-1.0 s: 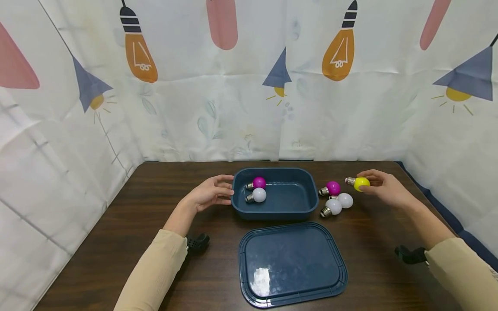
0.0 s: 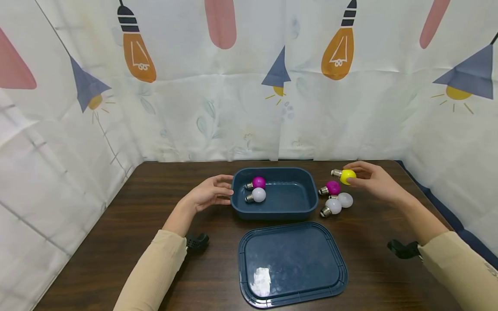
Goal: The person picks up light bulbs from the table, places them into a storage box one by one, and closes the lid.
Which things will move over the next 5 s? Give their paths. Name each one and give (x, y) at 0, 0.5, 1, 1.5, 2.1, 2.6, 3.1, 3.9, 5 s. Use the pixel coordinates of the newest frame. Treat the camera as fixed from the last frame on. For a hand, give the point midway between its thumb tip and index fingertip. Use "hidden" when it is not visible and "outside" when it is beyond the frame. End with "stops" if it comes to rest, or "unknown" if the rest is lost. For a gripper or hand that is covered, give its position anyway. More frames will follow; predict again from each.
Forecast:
yellow light bulb: (346, 176) (339, 175) (330, 174) (320, 175) (310, 179) (300, 183) (291, 189) (276, 197) (261, 203)
right hand: (340, 174) (333, 173) (325, 173) (315, 174) (303, 178) (293, 183) (284, 189) (268, 196) (254, 202)

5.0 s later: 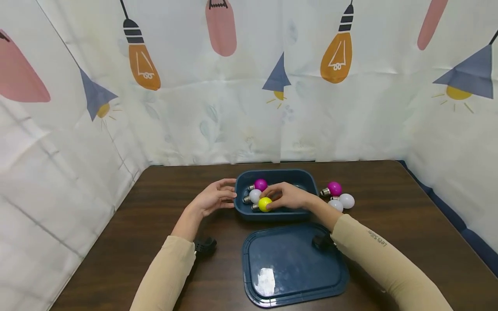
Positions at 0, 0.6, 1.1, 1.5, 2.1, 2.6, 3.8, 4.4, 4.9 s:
right hand: (256, 204) (261, 199) (276, 189) (293, 184) (316, 177) (335, 176) (341, 191) (339, 196) (338, 199)

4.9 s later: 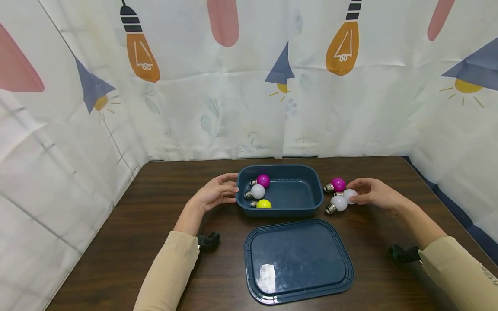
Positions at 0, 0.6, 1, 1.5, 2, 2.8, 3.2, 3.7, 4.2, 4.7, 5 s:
white light bulb: (349, 196) (349, 196) (349, 195) (350, 193) (352, 190) (350, 181) (346, 179) (340, 175) (331, 172) (322, 173) (317, 173)
right hand: (343, 195) (343, 195) (344, 194) (345, 191) (348, 188) (345, 180) (342, 176) (335, 173) (326, 170) (317, 171) (311, 171)

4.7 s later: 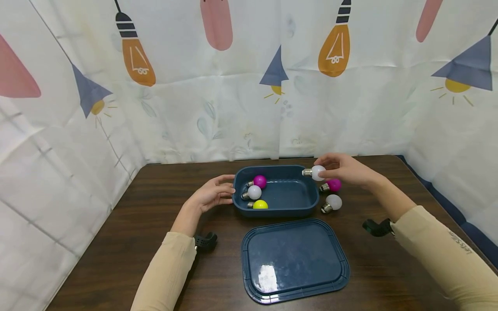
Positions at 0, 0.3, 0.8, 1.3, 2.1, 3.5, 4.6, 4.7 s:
white light bulb: (316, 173) (311, 173) (301, 176) (292, 178) (282, 181) (272, 187) stops
right hand: (311, 171) (306, 171) (295, 175) (285, 176) (275, 180) (266, 185) (279, 172) (281, 171)

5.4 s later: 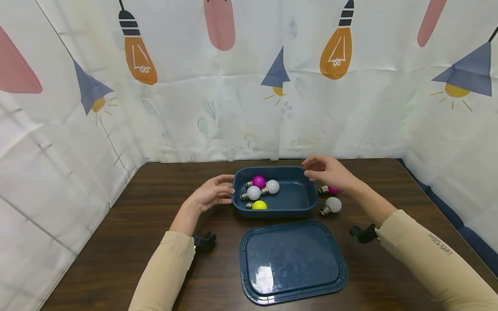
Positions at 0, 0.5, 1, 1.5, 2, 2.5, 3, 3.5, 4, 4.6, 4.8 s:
magenta light bulb: (331, 190) (331, 190) (331, 190) (331, 190) (330, 187) (330, 187) (330, 186) (330, 183) (331, 177) (328, 170) (325, 170)
right hand: (298, 170) (308, 169) (321, 170) (333, 174) (328, 182) (325, 183) (325, 184) (325, 181) (327, 175) (324, 168) (321, 167)

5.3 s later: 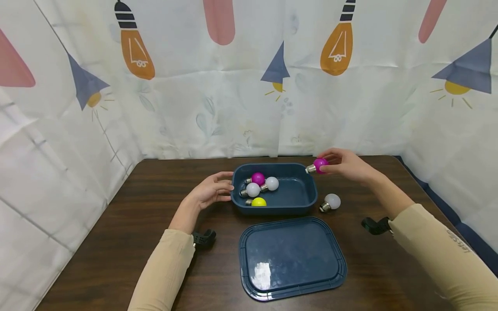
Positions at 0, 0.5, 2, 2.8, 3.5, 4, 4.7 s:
magenta light bulb: (318, 166) (307, 169) (281, 185) (277, 188) (274, 190) (273, 195) (273, 195)
right hand: (313, 164) (301, 167) (273, 184) (268, 187) (265, 189) (270, 185) (295, 176)

